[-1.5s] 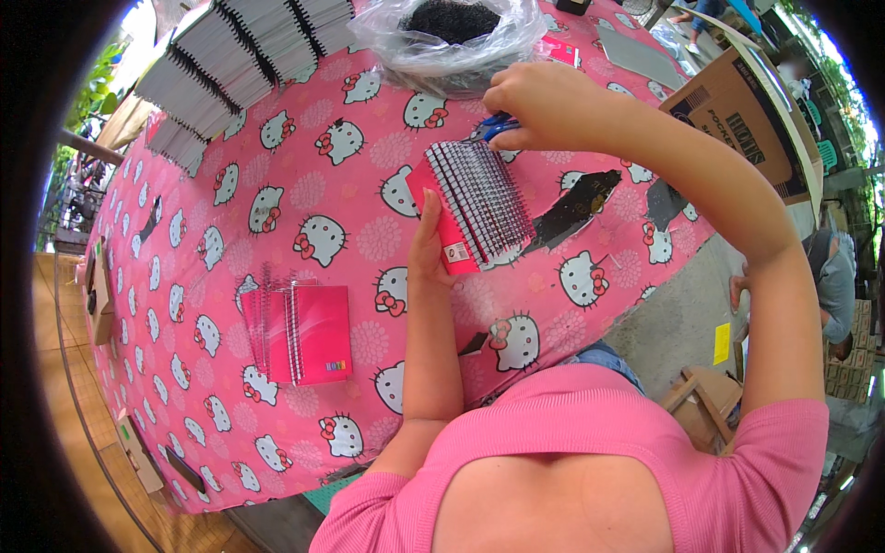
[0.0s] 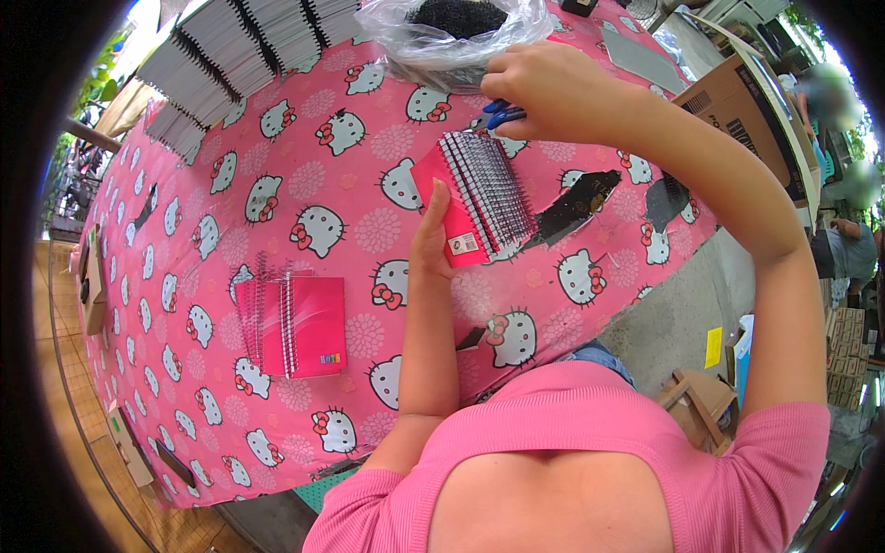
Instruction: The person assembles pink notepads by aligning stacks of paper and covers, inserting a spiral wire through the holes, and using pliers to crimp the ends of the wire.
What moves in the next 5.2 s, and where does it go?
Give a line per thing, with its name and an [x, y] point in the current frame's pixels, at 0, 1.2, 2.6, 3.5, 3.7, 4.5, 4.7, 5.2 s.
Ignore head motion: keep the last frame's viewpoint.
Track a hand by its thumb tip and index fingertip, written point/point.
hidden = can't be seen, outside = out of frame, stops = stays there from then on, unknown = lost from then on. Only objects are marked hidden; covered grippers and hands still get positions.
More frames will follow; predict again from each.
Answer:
blue-handled pliers: [498, 115] [494, 113] [492, 114] [640, 243] stops
thick stack of pink spiral notepads: [474, 196] [474, 196] [477, 195] [482, 206] [515, 246] [407, 264] [412, 264] [415, 262]
left hand: [433, 178]/[467, 171] [436, 177]/[468, 172] [450, 174]/[476, 169] [430, 189]/[466, 180] [435, 213]/[481, 208] [404, 239]/[336, 236] [403, 230]/[341, 229] [395, 223]/[341, 214]
right hand: [509, 130]/[501, 99] [503, 128]/[502, 95] [504, 123]/[497, 85] [559, 236]/[573, 186] [554, 232]/[559, 204] [451, 265]/[417, 263] stops

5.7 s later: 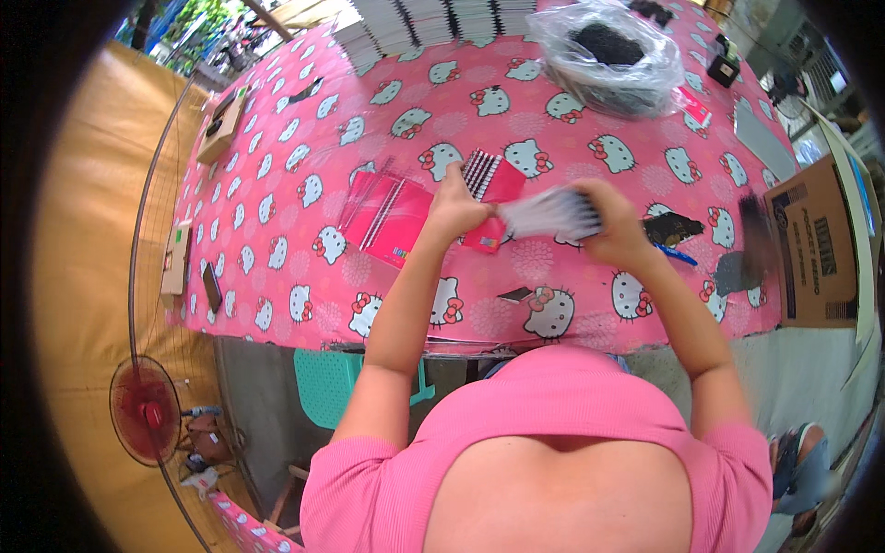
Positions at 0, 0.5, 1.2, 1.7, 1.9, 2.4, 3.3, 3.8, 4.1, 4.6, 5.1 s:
thick stack of pink spiral notepads: [509, 209] [508, 239] [503, 226] [506, 230] [507, 231] [520, 232] [513, 225] [518, 222] [509, 217] [526, 221] [546, 222]
left hand: [495, 209]/[459, 165] [504, 239]/[499, 225] [464, 221]/[464, 208] [469, 226]/[447, 208] [411, 219]/[414, 206] [498, 224]/[479, 213] [469, 217]/[455, 200] [481, 216]/[466, 196] [471, 207]/[456, 188] [485, 212]/[463, 180] [501, 198]/[466, 179]
right hand: [581, 225]/[577, 190] [679, 211]/[658, 193] [601, 221]/[606, 213] [583, 218]/[598, 209] [597, 216]/[603, 209] [673, 190]/[649, 180] [604, 204]/[616, 192] [603, 201]/[615, 191] [574, 215]/[595, 197] [582, 209]/[602, 186] [585, 230]/[603, 224]

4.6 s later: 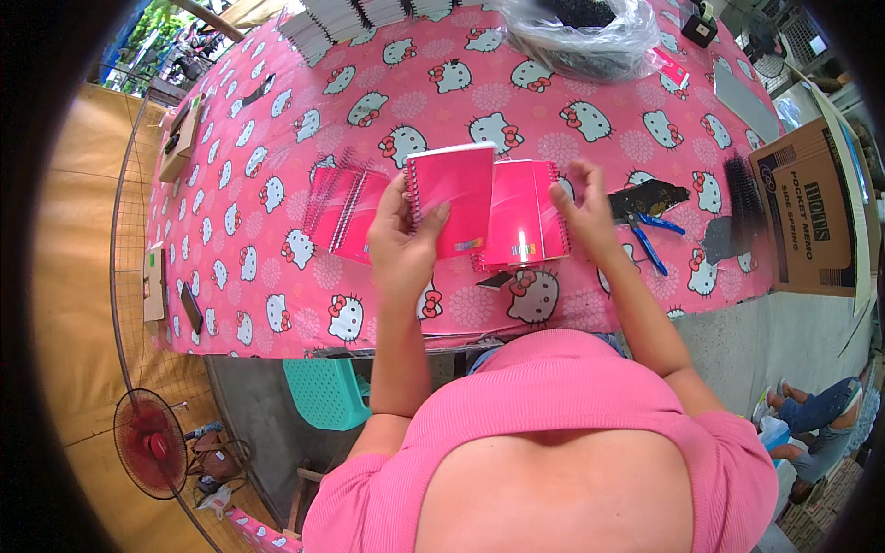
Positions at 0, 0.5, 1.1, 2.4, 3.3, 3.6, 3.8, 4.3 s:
thick stack of pink spiral notepads: [491, 207] [513, 206] [515, 212] [522, 236] [494, 275] [322, 355] [148, 257] [236, 37]
left hand: [444, 205]/[417, 173] [461, 188]/[421, 171] [521, 206]/[495, 190] [540, 285]/[472, 198] [520, 372]/[503, 420] [378, 391]/[338, 389] [179, 279]/[121, 294] [205, 52]/[227, 54]
right hand: [551, 186]/[571, 158] [557, 209]/[576, 199] [524, 216]/[546, 181] [523, 285]/[515, 223] [515, 296]/[532, 218] [371, 323]/[283, 314] [287, 194]/[257, 117] [455, 174]/[469, 152]

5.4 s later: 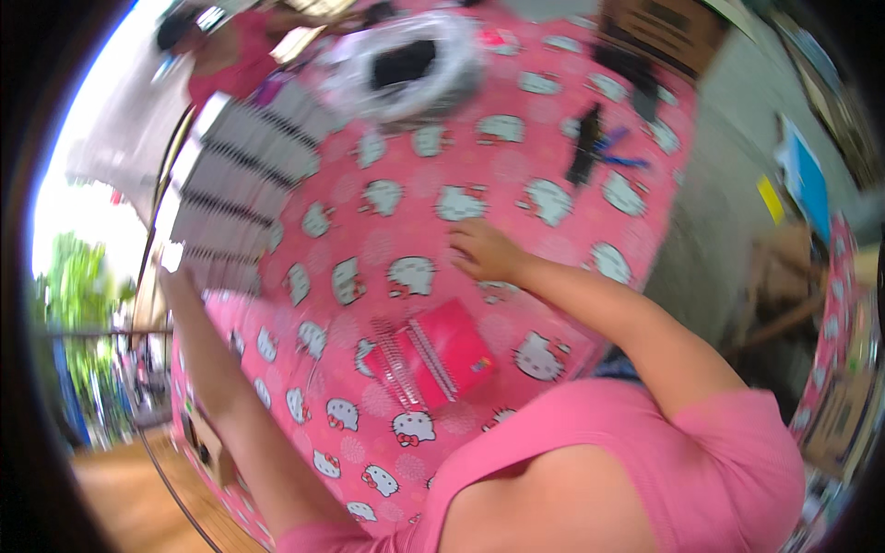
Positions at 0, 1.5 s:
left hand: [151, 256]/[169, 248] [473, 361]/[413, 402]
right hand: [456, 260]/[453, 246] [444, 324]/[388, 296]

